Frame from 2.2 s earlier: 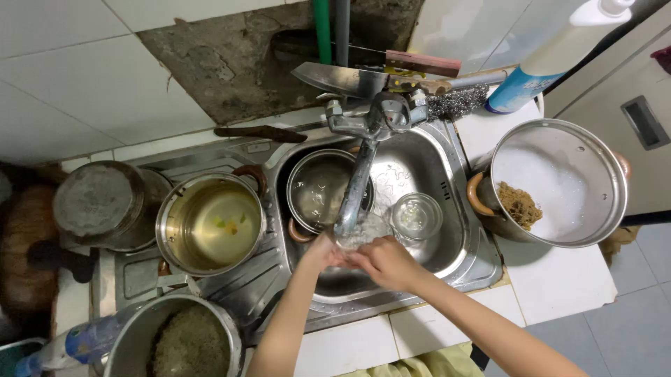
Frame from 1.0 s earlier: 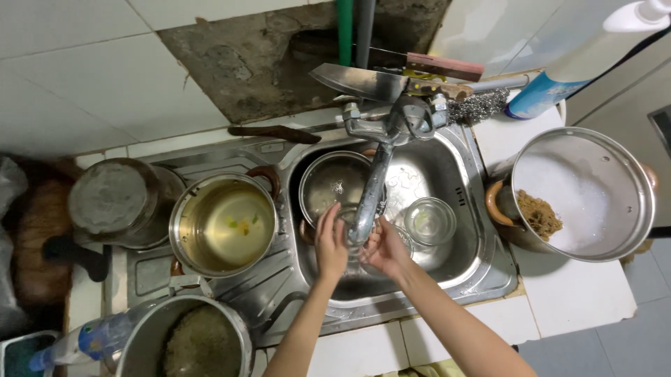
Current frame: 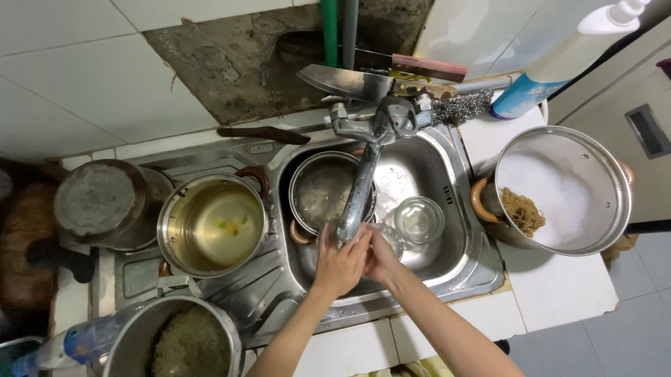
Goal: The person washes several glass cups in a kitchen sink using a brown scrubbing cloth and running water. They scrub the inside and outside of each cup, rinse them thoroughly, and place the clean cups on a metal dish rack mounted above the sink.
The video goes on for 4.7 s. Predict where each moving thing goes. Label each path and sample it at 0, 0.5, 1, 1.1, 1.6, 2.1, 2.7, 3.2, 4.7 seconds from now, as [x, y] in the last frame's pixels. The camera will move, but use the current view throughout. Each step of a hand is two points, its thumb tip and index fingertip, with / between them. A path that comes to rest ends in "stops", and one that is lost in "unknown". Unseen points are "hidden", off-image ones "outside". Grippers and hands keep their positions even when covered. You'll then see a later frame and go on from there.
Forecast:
clear glass cup: [354, 239] [348, 226] [341, 247] [340, 247] [336, 222] [331, 219] [344, 227] [344, 232] [349, 233]
left hand: [363, 252]/[368, 232] [332, 237]/[321, 215] [317, 222]/[325, 232] [314, 226]/[315, 242] [307, 229]/[321, 241] [305, 221]/[320, 231] [306, 215]/[334, 214] [309, 214]/[339, 224] [324, 212]/[339, 221]
right hand: [367, 224]/[359, 233] [378, 227]/[373, 237] [360, 224]/[358, 236] [358, 220]/[354, 228] [352, 232]/[348, 212] [355, 228]/[359, 207] [343, 259]/[334, 232] [352, 254]/[343, 238] [358, 231]/[368, 204]

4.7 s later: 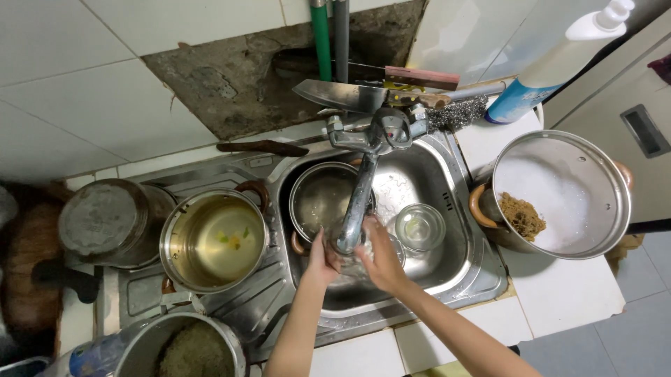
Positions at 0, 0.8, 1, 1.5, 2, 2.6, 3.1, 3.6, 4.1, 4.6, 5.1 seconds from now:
clear glass cup: [347, 247] [362, 264] [353, 263] [339, 254] [332, 253] [337, 255] [337, 249] [330, 249] [343, 257] [364, 251] [338, 236]
left hand: [322, 226]/[338, 235] [352, 236]/[369, 242] [347, 245]/[359, 247] [317, 245]/[314, 237] [313, 239]/[311, 232] [318, 238]/[313, 230] [317, 237]/[314, 233] [316, 231]/[315, 228] [327, 229]/[340, 247] [344, 237]/[357, 235] [317, 238]/[316, 245]
right hand: [355, 247]/[364, 219] [374, 279]/[368, 273] [364, 263]/[364, 263] [327, 242]/[323, 248] [325, 257]/[324, 260] [325, 249]/[323, 251] [323, 237]/[321, 234] [327, 255]/[328, 257] [365, 277]/[358, 252] [378, 242]/[371, 245] [385, 204]/[392, 192]

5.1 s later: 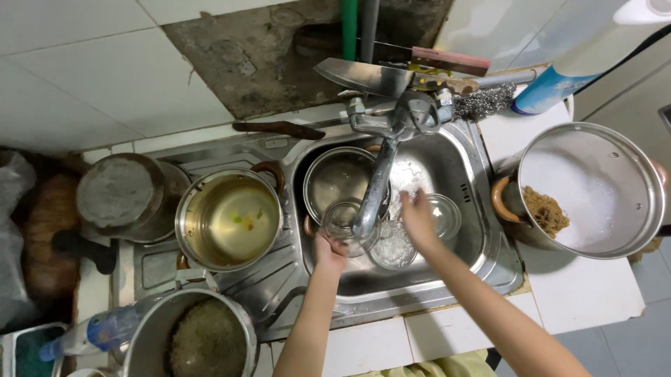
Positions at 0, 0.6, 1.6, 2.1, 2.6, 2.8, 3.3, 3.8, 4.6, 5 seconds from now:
clear glass cup: [349, 226] [402, 230] [619, 217] hidden hidden hidden hidden hidden hidden hidden
left hand: [327, 227]/[326, 235] [372, 211]/[380, 211] [461, 144]/[455, 149] unknown
right hand: [402, 196]/[409, 184] [428, 193]/[445, 150] [642, 219]/[622, 211] unknown

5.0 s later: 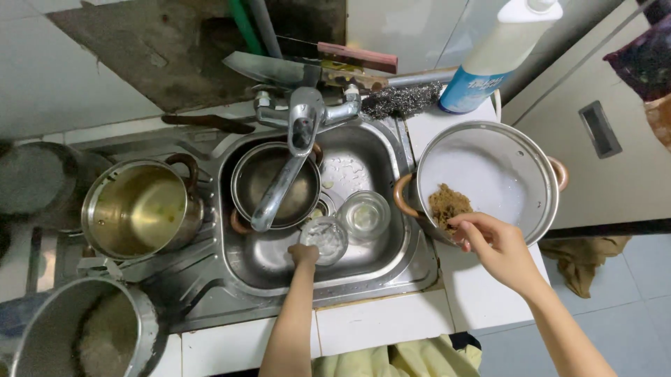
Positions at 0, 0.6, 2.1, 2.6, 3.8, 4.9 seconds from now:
clear glass cup: [323, 240] [312, 247] [335, 226] [318, 224] [315, 228] [314, 253]
brown scrubbing cloth: [449, 205] [449, 210] [493, 175] [493, 176] [344, 215] [333, 256]
left hand: [312, 247]/[294, 247] [310, 256]/[296, 258] [327, 243]/[309, 225] [316, 234]/[304, 218] [314, 217]/[312, 198] [311, 230]/[316, 213]
right hand: [463, 226]/[452, 224] [471, 200]/[461, 198] [528, 168]/[482, 149] [507, 161]/[497, 152] [333, 226]/[347, 190] [321, 265]/[315, 238]

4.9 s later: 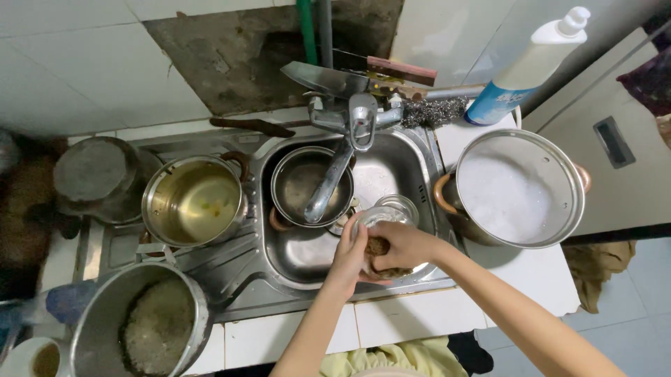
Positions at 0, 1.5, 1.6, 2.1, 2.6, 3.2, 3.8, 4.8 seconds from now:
clear glass cup: [382, 241] [394, 232] [394, 234] [393, 234] [399, 245] [400, 246] [392, 237] [391, 231]
brown scrubbing cloth: [382, 252] [389, 221] [396, 237] [388, 244] [391, 241] [397, 254] [384, 239] [423, 234]
left hand: [363, 226]/[364, 212] [378, 226]/[373, 204] [372, 225]/[371, 204] [367, 222]/[367, 201] [375, 230]/[375, 211] [374, 229]/[375, 213] [373, 247]/[364, 207] [367, 223]/[360, 213]
right hand: [371, 259]/[365, 234] [385, 229]/[388, 204] [393, 222]/[390, 203] [389, 255]/[373, 226] [380, 250]/[375, 227] [391, 255]/[378, 227] [382, 245]/[370, 218] [426, 249]/[411, 222]

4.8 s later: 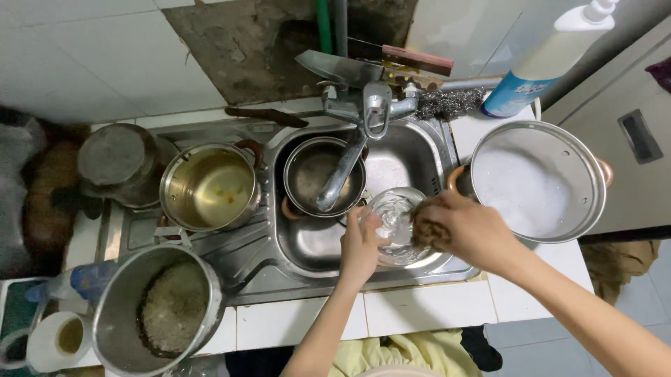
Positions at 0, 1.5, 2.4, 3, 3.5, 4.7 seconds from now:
clear glass cup: [398, 224] [395, 223] [383, 225] [387, 217] [395, 224] [390, 222]
brown scrubbing cloth: [431, 227] [438, 193] [424, 190] [437, 189] [441, 205] [443, 225]
left hand: [374, 216]/[368, 205] [396, 207]/[399, 199] [408, 214]/[411, 198] [395, 208]/[393, 200] [408, 203]/[407, 203] [393, 220]/[395, 219]
right hand: [433, 243]/[418, 215] [432, 201]/[425, 192] [427, 198]/[427, 187] [420, 211]/[450, 175] [449, 201]/[439, 185] [446, 241]/[445, 225]

